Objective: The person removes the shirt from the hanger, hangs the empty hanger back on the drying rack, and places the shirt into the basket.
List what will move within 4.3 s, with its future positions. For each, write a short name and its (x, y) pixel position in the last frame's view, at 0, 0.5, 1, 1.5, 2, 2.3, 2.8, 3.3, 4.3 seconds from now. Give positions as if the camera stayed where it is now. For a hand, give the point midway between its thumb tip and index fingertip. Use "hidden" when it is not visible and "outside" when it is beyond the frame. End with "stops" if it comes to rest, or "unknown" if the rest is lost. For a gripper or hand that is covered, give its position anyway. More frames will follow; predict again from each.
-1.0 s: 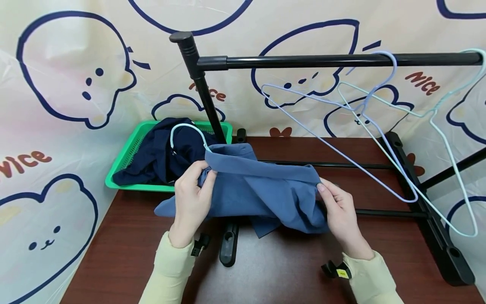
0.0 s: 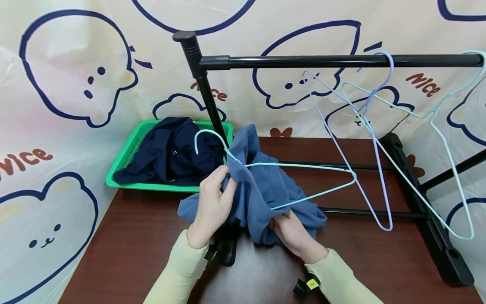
blue shirt: (257, 196) (257, 196) (265, 208) (264, 210) (266, 210) (266, 210) (270, 213) stops
mint green wire hanger: (258, 182) (253, 185) (261, 195) (268, 194) (292, 189) (292, 189) (311, 202) (325, 204) (382, 183)
left hand: (234, 173) (228, 177) (239, 186) (242, 185) (234, 184) (237, 184) (257, 191) (253, 190) (246, 142)
right hand: (268, 209) (292, 194) (304, 192) (311, 192) (334, 187) (329, 186) (310, 181) (325, 180) (391, 175)

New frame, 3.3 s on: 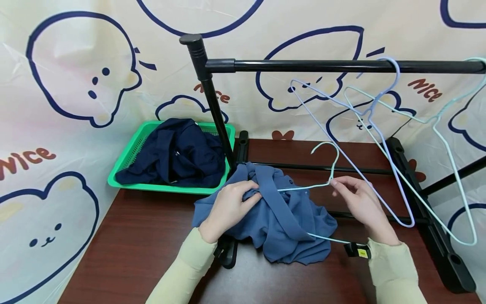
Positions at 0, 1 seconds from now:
mint green wire hanger: (327, 207) (384, 187)
left hand: (255, 192) (250, 144)
right hand: (327, 183) (392, 179)

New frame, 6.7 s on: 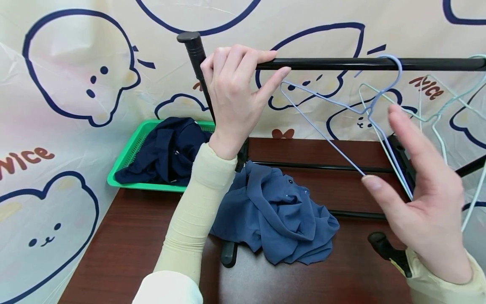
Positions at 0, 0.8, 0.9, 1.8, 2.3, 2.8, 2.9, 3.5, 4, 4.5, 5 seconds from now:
blue shirt: (272, 215) (272, 215) (272, 215) (272, 215) (276, 216) (271, 216) (271, 215) (265, 208) stops

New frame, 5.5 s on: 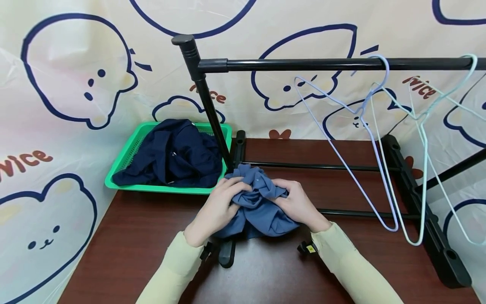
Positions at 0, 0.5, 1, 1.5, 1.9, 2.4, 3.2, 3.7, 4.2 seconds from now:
blue shirt: (254, 203) (231, 188) (156, 137) (163, 140) (168, 150) (174, 156) (178, 155) stops
left hand: (242, 195) (209, 182) (130, 133) (132, 127) (137, 135) (150, 135) (172, 151) unknown
right hand: (259, 189) (236, 175) (178, 132) (174, 135) (182, 146) (183, 148) (182, 164) unknown

